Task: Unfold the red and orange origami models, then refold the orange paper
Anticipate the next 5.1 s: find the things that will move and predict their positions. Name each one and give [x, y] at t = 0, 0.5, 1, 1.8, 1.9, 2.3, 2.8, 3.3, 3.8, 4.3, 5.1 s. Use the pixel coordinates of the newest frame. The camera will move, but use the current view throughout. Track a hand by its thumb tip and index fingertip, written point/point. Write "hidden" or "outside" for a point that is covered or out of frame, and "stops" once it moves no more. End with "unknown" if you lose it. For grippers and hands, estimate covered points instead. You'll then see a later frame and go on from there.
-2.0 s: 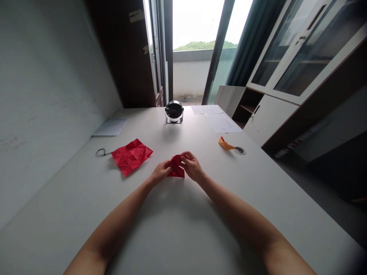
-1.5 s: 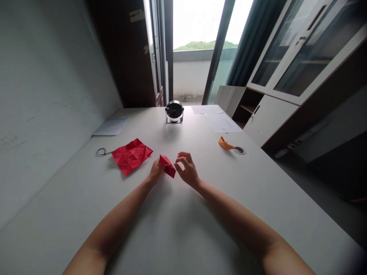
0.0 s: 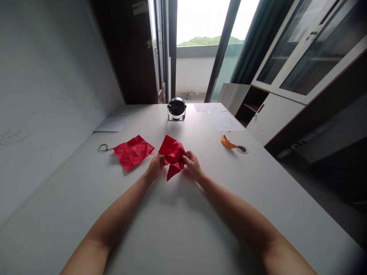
red origami paper: [173, 156] [172, 156] [172, 155] [174, 159] [174, 160] [174, 160] [180, 161] [175, 158] [171, 158] [132, 150] [137, 152]
left hand: [165, 155]/[166, 157] [163, 152]/[163, 157] [164, 152]/[164, 157] [159, 150]/[158, 152] [159, 151]/[158, 152] [157, 151]/[158, 153] [166, 156]/[167, 154] [155, 150]/[155, 148] [158, 149]/[159, 149] [123, 141]/[123, 143] [132, 141]/[131, 140]
right hand: [183, 156]/[184, 157] [183, 155]/[183, 155] [177, 161]/[179, 156] [191, 154]/[193, 156] [191, 152]/[192, 154] [186, 153]/[184, 152] [188, 152]/[187, 154] [188, 153]/[186, 154] [186, 153]/[183, 155] [184, 154]/[183, 159] [184, 155]/[183, 159]

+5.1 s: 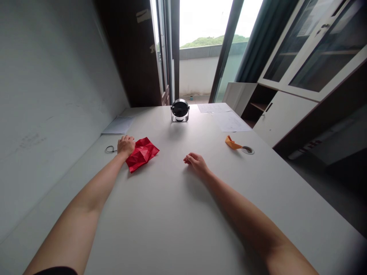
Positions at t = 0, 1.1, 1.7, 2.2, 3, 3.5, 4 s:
red origami paper: [142, 154] [133, 155] stops
orange origami paper: [232, 144] [210, 142] [170, 157] [173, 159] [173, 166] [178, 166] [180, 166]
left hand: [137, 143]/[136, 141] [158, 152]/[158, 147] [166, 158]/[167, 158] [167, 155]/[168, 157] [167, 156]/[167, 158] [176, 166]/[178, 164] [181, 165]/[183, 165]
right hand: [187, 156]/[187, 160] [214, 150]/[213, 149] [178, 158]/[176, 158] [180, 161]/[178, 160] [183, 157]/[182, 158] stops

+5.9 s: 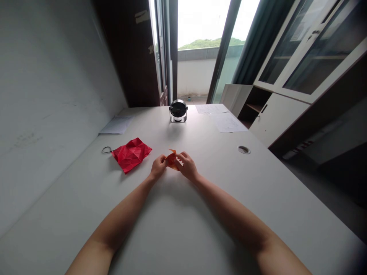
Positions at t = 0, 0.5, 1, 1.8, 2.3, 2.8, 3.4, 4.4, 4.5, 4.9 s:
orange origami paper: [172, 160] [169, 155] [170, 149] [171, 153] [167, 153] [172, 154] [172, 155] [175, 151] [175, 151] [177, 157]
right hand: [176, 160]/[173, 158] [179, 157]/[178, 159] [188, 151]/[188, 153] [177, 157]/[178, 159] [179, 157]/[179, 157] unknown

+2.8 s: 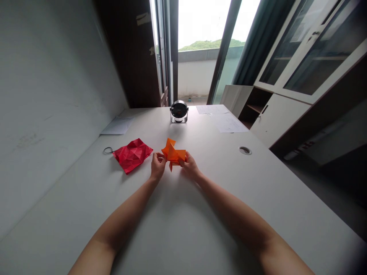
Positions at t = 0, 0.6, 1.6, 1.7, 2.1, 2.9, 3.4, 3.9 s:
orange origami paper: [173, 154] [174, 155] [176, 152] [176, 152] [178, 158] [175, 162] [145, 152] hidden
left hand: [167, 156]/[163, 156] [170, 160]/[170, 159] [170, 160]/[171, 159] [170, 160]/[171, 159] [167, 158]/[169, 159] [161, 154]/[162, 153] [134, 142]/[136, 141] unknown

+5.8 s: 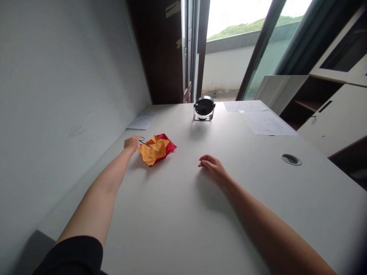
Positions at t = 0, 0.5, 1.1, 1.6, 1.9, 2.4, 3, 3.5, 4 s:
black-handled scissors: [143, 143] [145, 142] [136, 132] [149, 143] [151, 145] [150, 147] [143, 149] stops
left hand: [137, 142]/[140, 140] [146, 145]/[147, 141] [136, 127]/[137, 128] [146, 138]/[145, 136] [152, 144]/[151, 143] [149, 144]/[148, 144] [169, 153]/[164, 147] [170, 151]/[171, 148] [194, 174]/[193, 159]
right hand: [202, 161]/[201, 161] [201, 161]/[200, 161] [201, 161]/[200, 161] [201, 161]/[200, 161] [201, 161]/[200, 161] [201, 162]/[200, 161] [202, 162]/[199, 161] [204, 162]/[201, 161] [208, 176]/[207, 163]

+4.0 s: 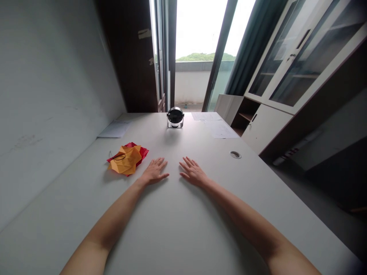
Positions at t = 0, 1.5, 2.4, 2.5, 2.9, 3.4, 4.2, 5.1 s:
orange origami paper: [126, 160] [126, 160] [126, 160] [126, 160] [131, 154] [158, 154] [175, 164] [174, 164]
black-handled scissors: [117, 157] [117, 157] [117, 157] [117, 157] [117, 157] [117, 157] [117, 157] [108, 161]
left hand: [169, 174]/[168, 162] [169, 176]/[168, 162] [161, 173]/[161, 162] [160, 174]/[162, 164] [159, 173]/[160, 168] [141, 168]/[142, 171] [140, 161]/[140, 157] [106, 167]/[108, 161]
right hand: [181, 174]/[180, 163] [179, 177]/[179, 163] [143, 160]/[142, 158] [140, 155]/[142, 154] [144, 146]/[143, 148] [172, 148]/[173, 150] [189, 158]/[189, 161] [188, 158]/[188, 161]

